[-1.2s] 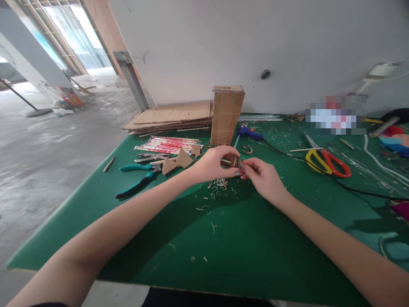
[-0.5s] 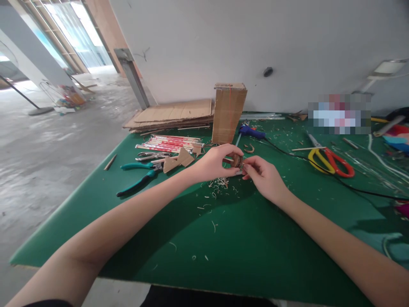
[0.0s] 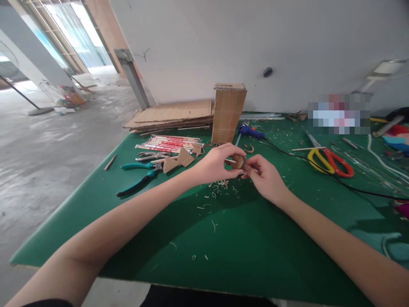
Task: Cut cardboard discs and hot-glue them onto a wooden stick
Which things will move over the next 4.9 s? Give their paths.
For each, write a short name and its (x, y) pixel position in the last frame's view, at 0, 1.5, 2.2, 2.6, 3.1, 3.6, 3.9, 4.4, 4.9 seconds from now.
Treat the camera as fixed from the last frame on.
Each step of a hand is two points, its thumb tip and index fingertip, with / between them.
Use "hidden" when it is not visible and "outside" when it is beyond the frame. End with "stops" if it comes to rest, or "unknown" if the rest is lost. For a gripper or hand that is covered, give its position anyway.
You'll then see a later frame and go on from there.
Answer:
wooden stick with cardboard discs: (238, 162) (243, 170) (241, 167) (243, 160) (235, 161) (241, 165) (240, 162) stops
left hand: (240, 171)/(247, 158) (243, 172)/(254, 164) (242, 164)/(242, 159) (239, 158)/(241, 157) (233, 157)/(233, 158) (237, 161)/(236, 163) (237, 160)/(236, 161) (239, 160)/(239, 162) (242, 167)/(243, 156)

